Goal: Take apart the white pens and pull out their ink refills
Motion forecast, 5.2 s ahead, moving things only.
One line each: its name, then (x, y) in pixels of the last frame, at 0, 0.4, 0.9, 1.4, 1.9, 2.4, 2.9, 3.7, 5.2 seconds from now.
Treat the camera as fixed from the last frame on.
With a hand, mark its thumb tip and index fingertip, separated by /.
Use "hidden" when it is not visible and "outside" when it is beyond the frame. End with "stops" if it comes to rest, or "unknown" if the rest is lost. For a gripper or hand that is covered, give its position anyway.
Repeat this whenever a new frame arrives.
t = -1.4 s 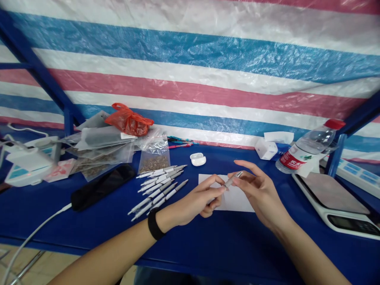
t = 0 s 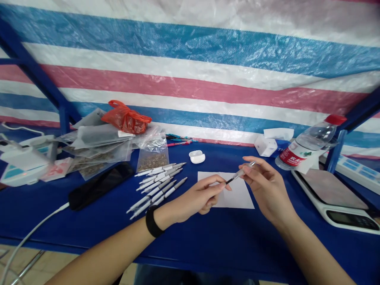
white pen barrel: (218, 188) (219, 188) (207, 181) (203, 174) (201, 175) (207, 182) (200, 187) (203, 193) (215, 209)
gray pen grip section with metal tip: (245, 169) (254, 168) (245, 175) (228, 184) (230, 177) (230, 176) (250, 177) (234, 194) (220, 208)
black ink refill: (230, 180) (229, 180) (220, 173) (215, 168) (212, 169) (220, 176) (234, 179) (222, 210) (217, 216)
left hand: (227, 184)/(228, 192) (225, 183)/(227, 191) (217, 177)/(218, 184) (212, 171)/(212, 177) (209, 173)/(209, 181) (216, 180)/(217, 187) (213, 185)/(211, 190) (209, 177)/(208, 183) (184, 181)/(179, 184)
right hand: (244, 166)/(245, 159) (252, 160)/(251, 163) (237, 169)/(239, 174) (220, 186)/(228, 194) (222, 177)/(225, 183) (224, 172)/(226, 179) (242, 161)/(248, 173) (222, 188)/(235, 196) (228, 181)/(228, 186)

